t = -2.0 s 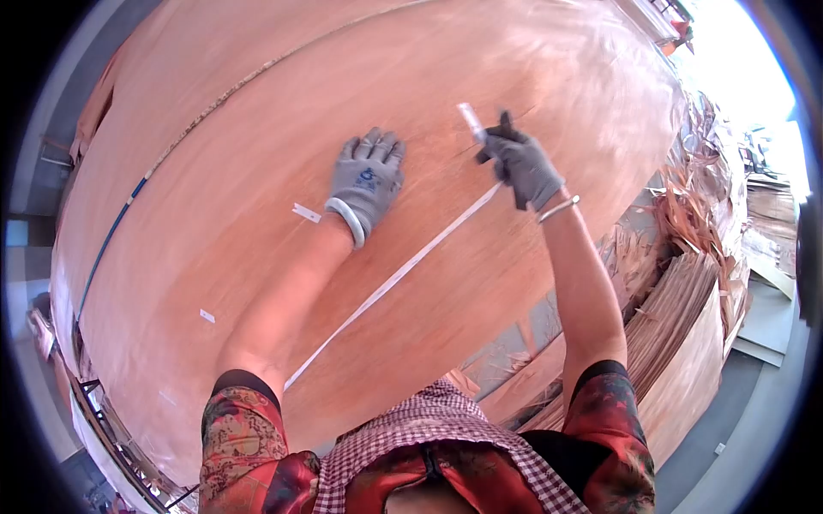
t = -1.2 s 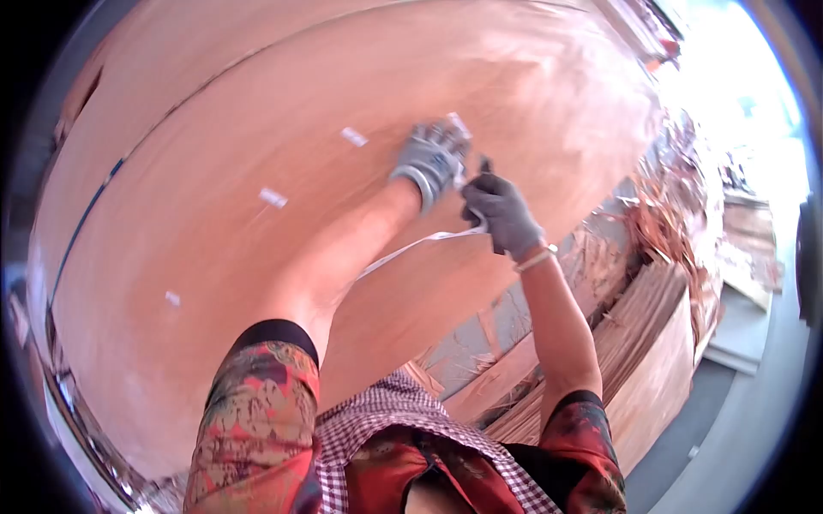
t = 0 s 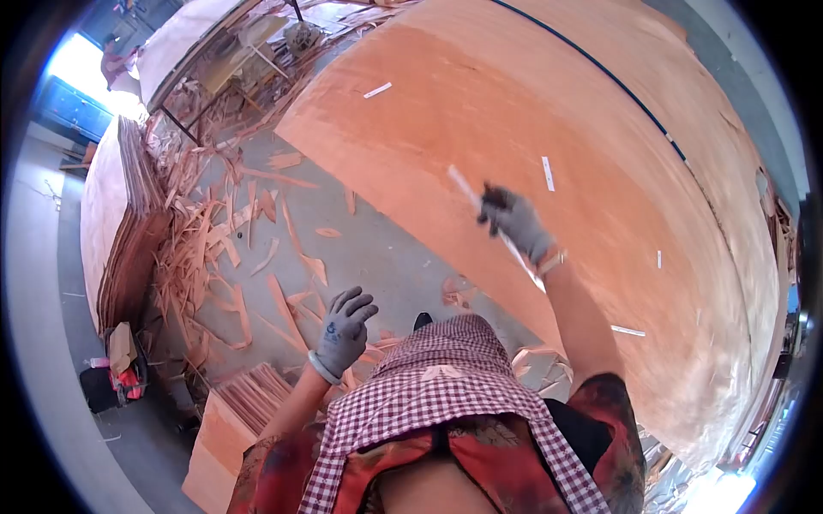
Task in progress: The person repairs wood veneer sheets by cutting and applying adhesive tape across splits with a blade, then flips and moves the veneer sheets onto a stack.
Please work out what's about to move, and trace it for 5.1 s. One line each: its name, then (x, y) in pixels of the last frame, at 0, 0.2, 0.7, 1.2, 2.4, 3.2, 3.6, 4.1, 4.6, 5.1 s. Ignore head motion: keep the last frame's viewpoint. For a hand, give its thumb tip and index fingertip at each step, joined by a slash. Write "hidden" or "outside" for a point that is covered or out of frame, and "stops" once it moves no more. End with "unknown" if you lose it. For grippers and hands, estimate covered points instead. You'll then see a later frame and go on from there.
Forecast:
long white tape strip: (508, 244) (485, 187) (481, 175) (475, 164) (309, 11) hidden hidden hidden hidden hidden
small dark utility knife: (491, 195) (487, 119) (488, 124) (428, 117) (333, 23) (332, 19) (346, 9) outside (344, 11) (353, 17)
long blue rod with black handle: (676, 149) (676, 149) (676, 149) (676, 149) (676, 149) (676, 149) (676, 149) outside outside (500, 6)
large veneer sheet with tape patches: (649, 161) (649, 161) (649, 161) (649, 161) (649, 161) (649, 161) (649, 161) (649, 161) (526, 13) outside
left hand: (362, 321)/(373, 311) (356, 267)/(363, 248) (455, 135)/(465, 114) (440, 126)/(458, 113) outside (403, 12)/(410, 17) outside outside outside outside
right hand: (484, 204)/(480, 198) (470, 128)/(469, 127) (473, 130)/(475, 131) (416, 121)/(420, 120) (325, 23)/(332, 19) (333, 15)/(341, 21) (353, 0)/(364, 11) outside (354, 9)/(358, 18) (359, 13)/(361, 20)

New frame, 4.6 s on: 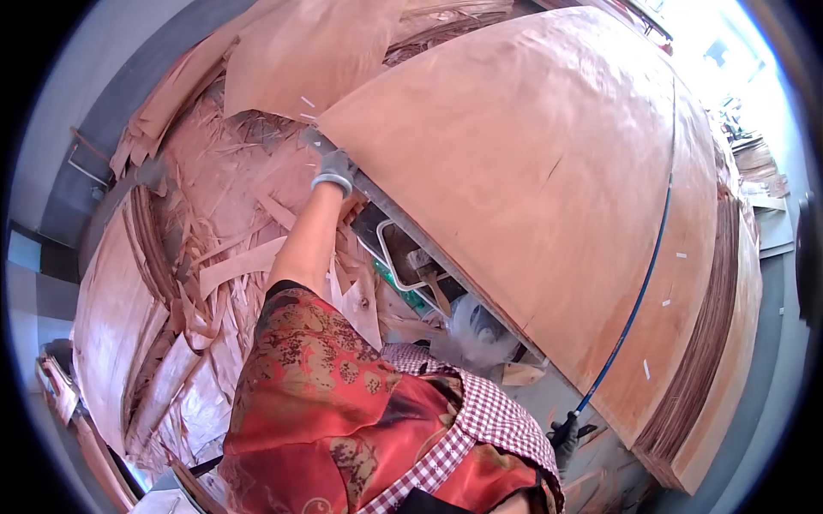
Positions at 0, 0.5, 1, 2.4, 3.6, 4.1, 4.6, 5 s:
small dark utility knife: (584, 432) (578, 420) (600, 419) (552, 452) outside outside outside (709, 501)
long blue rod with black handle: (661, 231) (660, 248) (680, 257) (559, 417) (670, 508) outside (700, 509) (711, 496)
large veneer sheet with tape patches: (553, 186) (596, 181) (642, 210) (693, 301) (730, 458) (730, 480) (733, 470) (740, 452)
left hand: (343, 158)/(342, 158) (447, 116)/(438, 116) (525, 289)/(529, 283) (704, 243)/(696, 223) (704, 481)/(719, 471) (708, 490)/(716, 486) (709, 487)/(715, 480) (712, 484)/(716, 477)
right hand: (579, 422)/(571, 414) (568, 416)/(561, 411) (593, 409)/(589, 416) (536, 449)/(535, 452) outside outside outside/(695, 513) (709, 499)/(706, 500)

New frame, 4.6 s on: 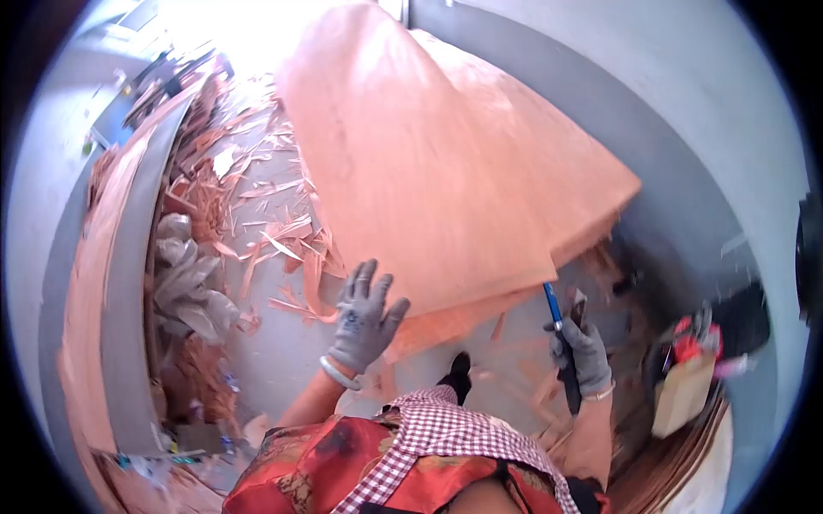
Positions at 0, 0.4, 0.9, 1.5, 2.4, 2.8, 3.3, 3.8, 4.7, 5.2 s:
small dark utility knife: (577, 312) (603, 210) (608, 188) (603, 199) (588, 216) (567, 231) (579, 180) (603, 171) (582, 201) (585, 202)
long blue rod with black handle: (552, 302) (586, 205) (597, 188) (589, 199) (576, 204) (559, 221) (586, 213) (617, 204) (599, 236) (600, 235)
large veneer sheet with tape patches: (411, 173) (450, 123) (472, 125) (463, 133) (472, 160) (454, 151) (463, 134) (479, 130) (487, 185) (507, 206)
left hand: (403, 304)/(386, 279) (501, 231)/(487, 214) (498, 358)/(489, 367) (494, 321)/(486, 329) (473, 327)/(474, 330) (458, 303)/(459, 307) (463, 295)/(459, 296) (437, 309)/(432, 310) (438, 306)/(426, 313) (429, 306)/(426, 309)
right hand: (565, 322)/(553, 328) (594, 212)/(591, 223) (602, 192)/(602, 200) (597, 200)/(592, 205) (587, 224)/(581, 214) (566, 240)/(557, 231) (573, 184)/(572, 175) (599, 174)/(594, 168) (576, 204)/(574, 200) (578, 207)/(578, 200)

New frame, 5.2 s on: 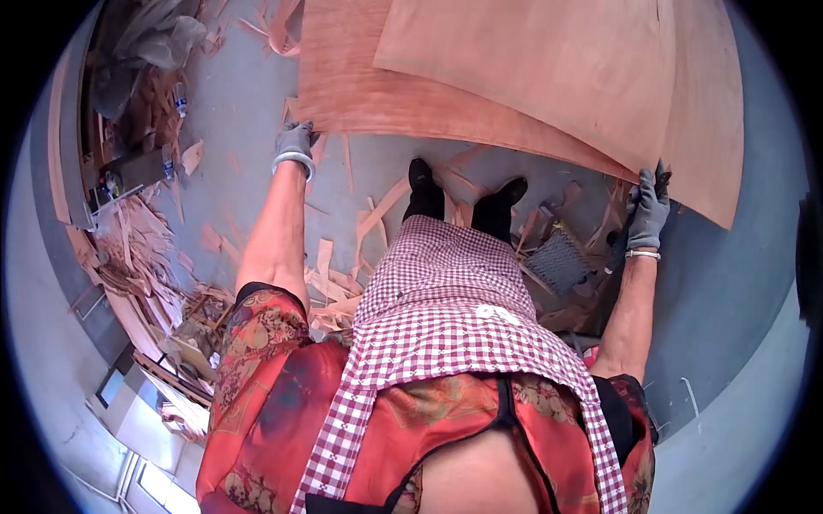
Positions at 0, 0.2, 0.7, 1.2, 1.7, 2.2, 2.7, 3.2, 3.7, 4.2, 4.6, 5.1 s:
small dark utility knife: (660, 177) (667, 183) (689, 203) (668, 195) (655, 184) hidden hidden hidden (666, 245) hidden hidden hidden
long blue rod with black handle: (622, 239) (634, 222) (661, 231) (649, 220) (638, 210) (628, 202) (541, 150) (680, 228) (671, 224) (690, 248) (719, 278) hidden
large veneer sheet with tape patches: (527, 45) (532, 51) (543, 56) (529, 55) (529, 79) (542, 52) outside outside outside outside outside hidden
left hand: (310, 119)/(308, 120) (307, 121)/(305, 123) (295, 123)/(295, 124) (289, 128)/(288, 130) (273, 127)/(272, 131) (386, 143)/(383, 121) (426, 145)/(434, 126) (451, 171)/(462, 128) (456, 166)/(457, 129) (450, 205)/(431, 195) (412, 240)/(397, 230) (430, 219)/(419, 209)
right hand: (644, 170)/(655, 161) (652, 176)/(663, 166) (674, 198)/(683, 187) (654, 189)/(666, 180) (640, 180)/(652, 172) (620, 196)/(626, 194) (536, 147)/(533, 150) (672, 225)/(674, 221) (661, 243)/(662, 245) (677, 278)/(678, 281) (676, 370)/(679, 366) (715, 383)/(718, 381)

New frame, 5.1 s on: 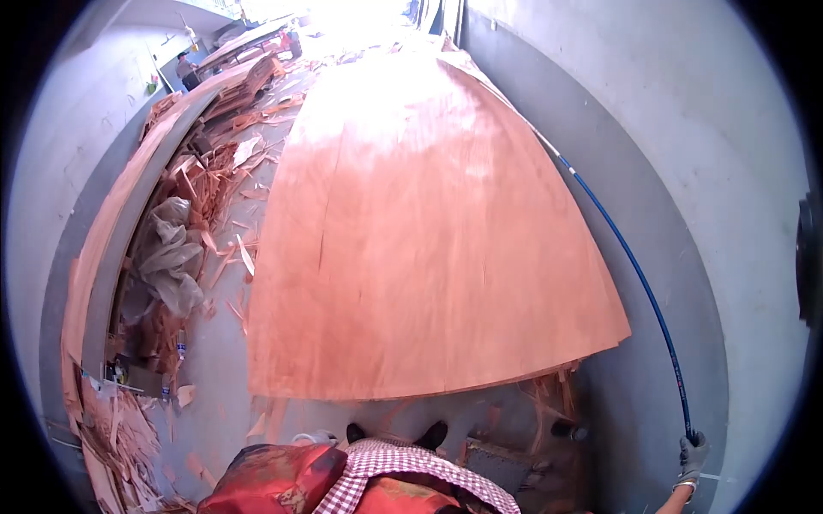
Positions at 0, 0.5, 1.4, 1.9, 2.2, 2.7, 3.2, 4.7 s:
small dark utility knife: hidden (490, 435) (242, 324) (105, 310) (90, 371) (83, 395) (78, 360) (65, 350)
long blue rod with black handle: (611, 225) (468, 231) (204, 235) (84, 283) (72, 337) (69, 362) (66, 368) (60, 318)
large veneer sheet with orange edge: (126, 193) (126, 193) (126, 193) (126, 193) (126, 193) (126, 193) (126, 193) (55, 325)
left hand: (335, 441)/(332, 438) (310, 473)/(311, 470) (173, 463)/(174, 457) (200, 510)/(204, 511) (174, 502)/(176, 502) (83, 421)/(85, 422) (75, 422)/(75, 420) (66, 361)/(67, 362)
right hand: (679, 441)/(683, 436) (474, 433)/(474, 440) (237, 326)/(239, 330) (104, 315)/(105, 318) (90, 376)/(91, 378) (81, 396)/(85, 400) (79, 364)/(81, 366) (65, 353)/(66, 353)

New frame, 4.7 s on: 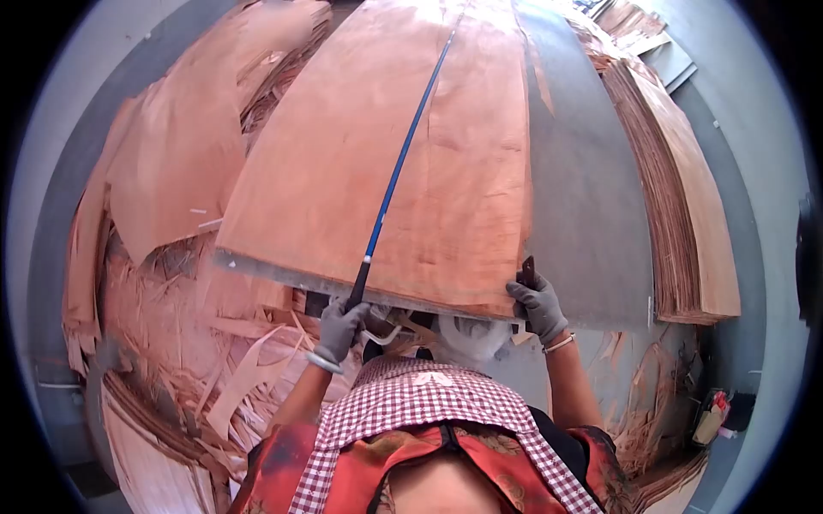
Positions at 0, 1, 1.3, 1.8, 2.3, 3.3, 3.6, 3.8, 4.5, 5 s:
small dark utility knife: (529, 274) (311, 227) (343, 244) (418, 247) (261, 182) (233, 144) (436, 78) (612, 226) (596, 320) (584, 359)
long blue rod with black handle: (411, 132) (307, 106) (343, 119) (343, 140) (291, 282) (190, 215) (388, 189) (608, 298) (602, 164) (599, 199)
large veneer sheet with orange edge: (399, 148) (327, 120) (327, 120) (352, 160) (277, 127) (246, 85) (342, 67) (409, 129) (530, 175) (492, 164)
left hand: (366, 304)/(365, 310) (280, 305)/(272, 303) (310, 290)/(305, 291) (307, 297)/(303, 298) (296, 297)/(286, 299) (182, 180)/(215, 213) (335, 187)/(379, 201) (393, 294)/(411, 273) (353, 345)/(357, 337) (344, 247)/(347, 244)
right hand: (512, 284)/(513, 281) (316, 246)/(317, 244) (339, 250)/(341, 251) (398, 252)/(405, 249) (251, 206)/(257, 187) (205, 148)/(209, 165) (409, 87)/(385, 114) (603, 223)/(587, 232) (587, 355)/(575, 353) (570, 355)/(567, 361)

